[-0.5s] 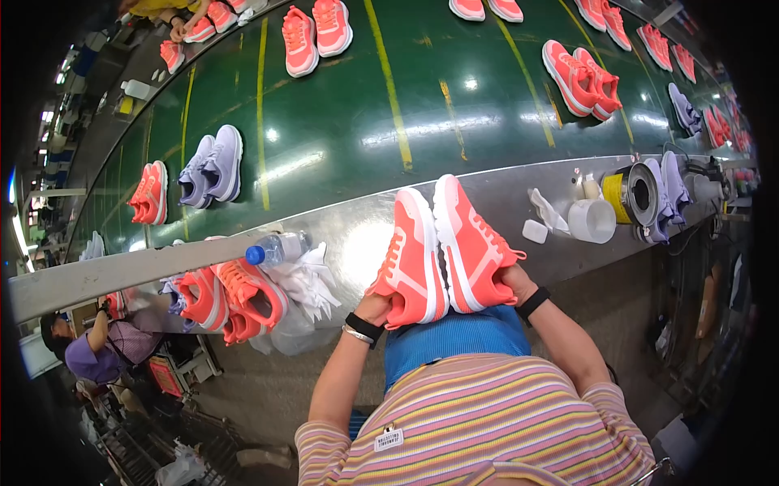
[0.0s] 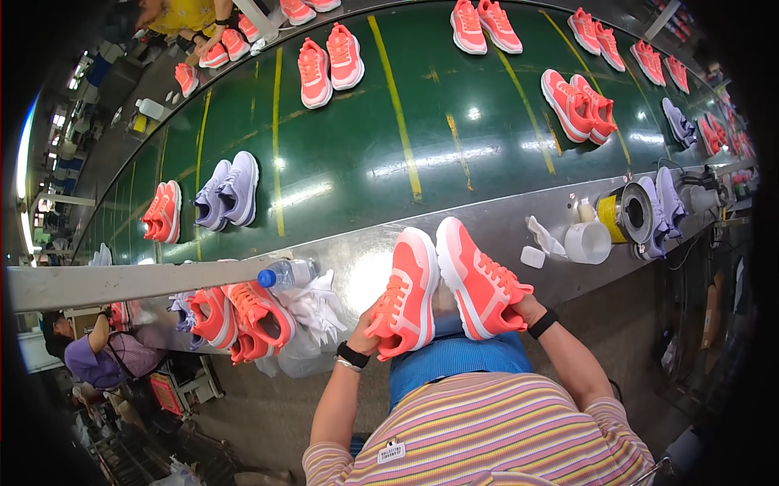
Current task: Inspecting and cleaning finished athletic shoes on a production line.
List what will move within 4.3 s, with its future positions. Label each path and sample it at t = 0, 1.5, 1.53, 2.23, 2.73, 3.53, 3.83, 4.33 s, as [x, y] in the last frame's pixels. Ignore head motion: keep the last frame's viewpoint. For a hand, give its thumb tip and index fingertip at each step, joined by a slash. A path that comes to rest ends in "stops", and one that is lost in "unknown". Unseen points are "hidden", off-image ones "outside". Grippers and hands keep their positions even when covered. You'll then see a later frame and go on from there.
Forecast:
coral sneaker with white sole: [408, 293] [402, 298] [401, 298] [398, 286] [389, 260] [393, 240] [430, 200] [482, 120]
coral sneaker with white sole: [478, 281] [469, 280] [468, 280] [472, 262] [462, 240] [447, 227] [477, 194] [518, 131]
left hand: [392, 318]/[393, 294] [372, 290]/[390, 297] [370, 290]/[389, 298] [366, 277]/[391, 281] [357, 252]/[382, 243] [372, 245]/[393, 233] [410, 200]/[431, 193] [439, 155]/[419, 132]
right hand: [497, 288]/[486, 276] [486, 271]/[475, 263] [486, 270]/[474, 264] [493, 248]/[476, 251] [489, 224]/[464, 225] [471, 217]/[444, 217] [499, 184]/[474, 180] [536, 143]/[540, 142]

